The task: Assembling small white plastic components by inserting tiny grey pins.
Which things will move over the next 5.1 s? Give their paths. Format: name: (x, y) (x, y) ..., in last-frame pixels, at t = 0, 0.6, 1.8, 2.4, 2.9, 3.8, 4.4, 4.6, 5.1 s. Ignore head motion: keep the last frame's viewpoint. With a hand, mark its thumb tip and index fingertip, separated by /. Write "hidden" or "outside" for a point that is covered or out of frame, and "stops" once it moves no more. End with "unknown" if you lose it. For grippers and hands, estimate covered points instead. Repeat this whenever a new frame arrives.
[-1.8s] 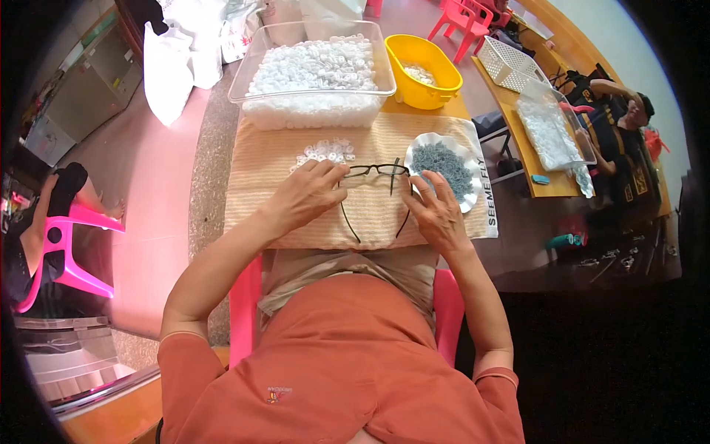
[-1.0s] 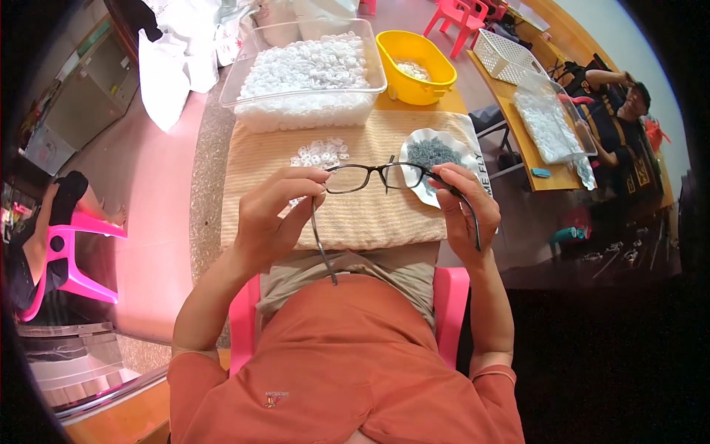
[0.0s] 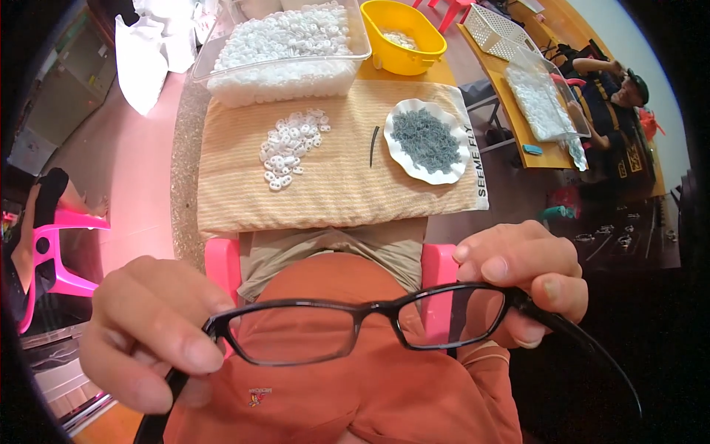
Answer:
black-framed eyeglasses: (375, 317) (543, 411) hidden hidden hidden hidden hidden hidden hidden
small white plastic component: hidden hidden hidden hidden hidden (306, 198) (296, 197) (297, 214) (303, 216)
left hand: (211, 397)/(159, 406) outside/(115, 438) (146, 373)/(130, 364) (264, 172)/(263, 167) (266, 185)/(265, 179) (271, 193)/(269, 187) (282, 201)/(281, 194) (291, 215)/(294, 208) (294, 223)/(300, 217)
right hand: (481, 339)/(532, 281) (559, 419)/(597, 393) (500, 388)/(527, 328) (302, 201)/(298, 192) (297, 213)/(295, 203) (306, 205)/(304, 195) (303, 201)/(306, 200) (300, 215)/(302, 220) (309, 216)/(308, 219)

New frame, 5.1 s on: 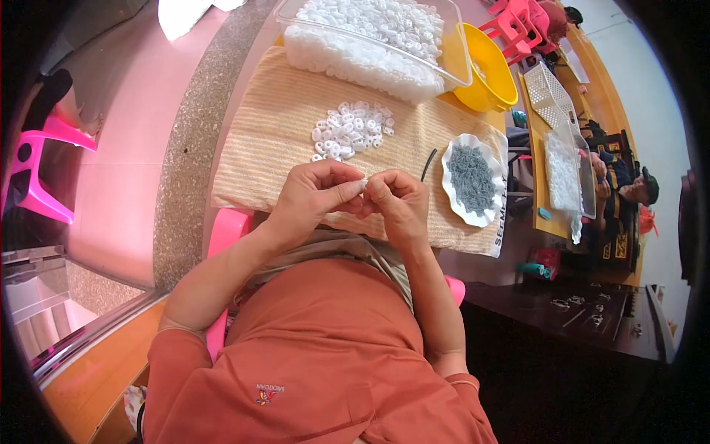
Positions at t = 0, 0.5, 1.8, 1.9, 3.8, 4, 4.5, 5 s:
small white plastic component: (365, 181) (362, 185) (351, 196) (352, 199) (353, 211) stops
left hand: (356, 185)/(362, 180) (356, 189)/(361, 183) (346, 200)/(348, 188) (347, 202)/(349, 189) (348, 214)/(351, 204) stops
right hand: (371, 182)/(365, 187) (372, 188)/(365, 184) (381, 215)/(383, 204) (406, 215)/(410, 205) (446, 220)/(451, 216) (447, 220)/(450, 216) (450, 220)/(453, 218) (461, 220)/(465, 216)

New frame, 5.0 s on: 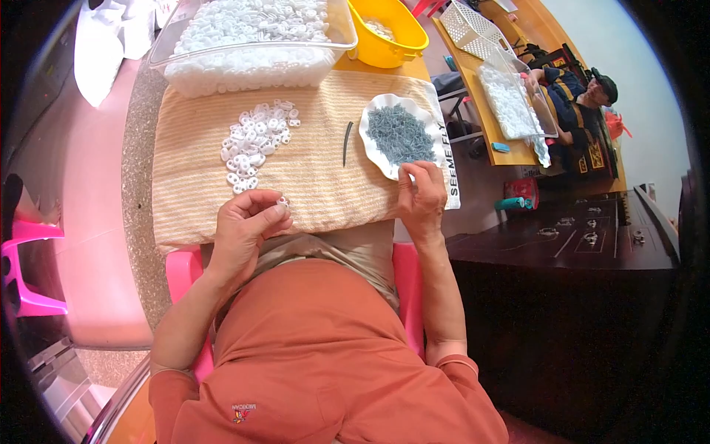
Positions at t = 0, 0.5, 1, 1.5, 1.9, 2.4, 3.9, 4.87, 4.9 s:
small white plastic component: (283, 202) (288, 208) (331, 216) (347, 204) (343, 201) hidden hidden hidden hidden
tiny grey pin: hidden hidden (369, 192) (351, 202) (345, 202) hidden (354, 183) hidden hidden
left hand: (279, 208)/(278, 197) (283, 211)/(282, 201) (323, 218)/(329, 211) (342, 204)/(350, 207) (339, 205)/(343, 209) (342, 212)/(341, 206) (330, 197)/(328, 199) (318, 195)/(316, 193) (318, 194)/(316, 192)
right hand: (406, 171)/(408, 167) (411, 168)/(414, 165) (376, 190)/(375, 188) (353, 208)/(352, 207) (348, 210)/(348, 206) (356, 203)/(347, 214) (357, 192)/(354, 187) (357, 202)/(347, 196) (358, 201)/(348, 195)

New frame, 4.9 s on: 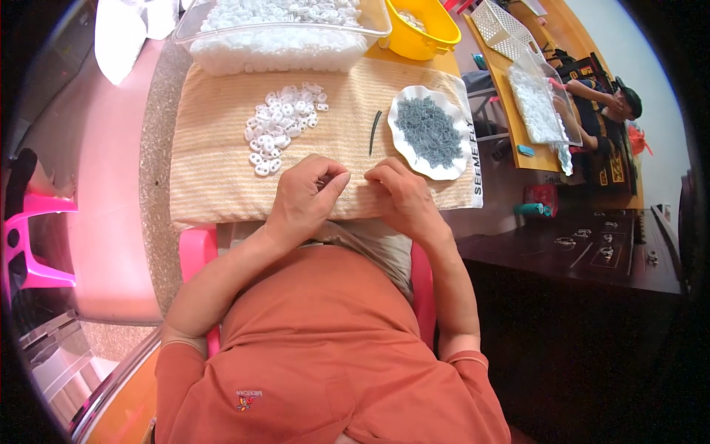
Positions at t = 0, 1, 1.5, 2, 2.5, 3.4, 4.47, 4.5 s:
small white plastic component: hidden (359, 201) (350, 202) (351, 199) (348, 204) hidden (341, 201) (341, 201)
left hand: (344, 176)/(342, 174) (355, 201)/(357, 205) (345, 201)/(348, 207) (345, 199)/(350, 204) (341, 201)/(347, 198) unknown
right hand: (383, 187)/(374, 179) (364, 204)/(370, 194) (357, 211)/(359, 201) (357, 203)/(355, 199) (360, 200)/(356, 200) (355, 203)/(353, 204) stops

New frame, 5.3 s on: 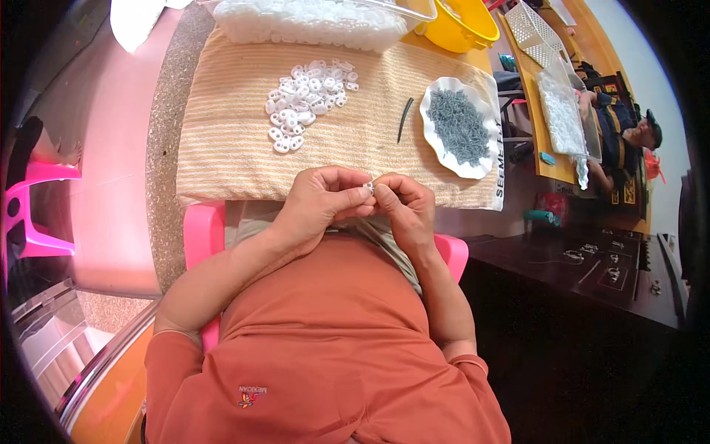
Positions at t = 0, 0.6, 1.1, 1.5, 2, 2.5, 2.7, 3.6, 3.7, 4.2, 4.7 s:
small white plastic component: (369, 186) (368, 186) (366, 187) (367, 183) (380, 209) (378, 204) (358, 181) (350, 172) stops
tiny grey pin: (374, 185) (373, 185) (373, 186) (373, 181) (389, 209) (387, 203) (368, 180) hidden hidden hidden hidden
white oval plastic component with holes: (295, 142) (295, 142) (295, 142) (295, 142) (295, 145) (324, 145) (337, 145) (359, 171) (360, 171) (363, 171) (367, 170)
left hand: (364, 189)/(368, 181) (365, 189)/(367, 182) (362, 189)/(367, 182) (358, 186)/(361, 175) (373, 214)/(380, 202) (370, 208)/(378, 196) (351, 187)/(356, 176) (343, 176)/(350, 165) stops
right hand: (379, 186)/(371, 189) (378, 185)/(370, 186) (380, 186)/(369, 184) (384, 166)/(378, 160) (315, 152)/(306, 141) (319, 153)/(318, 143) (342, 152)/(342, 139) (367, 181)/(358, 157) (367, 180)/(358, 157) (367, 180)/(362, 161) (369, 179)/(366, 158)

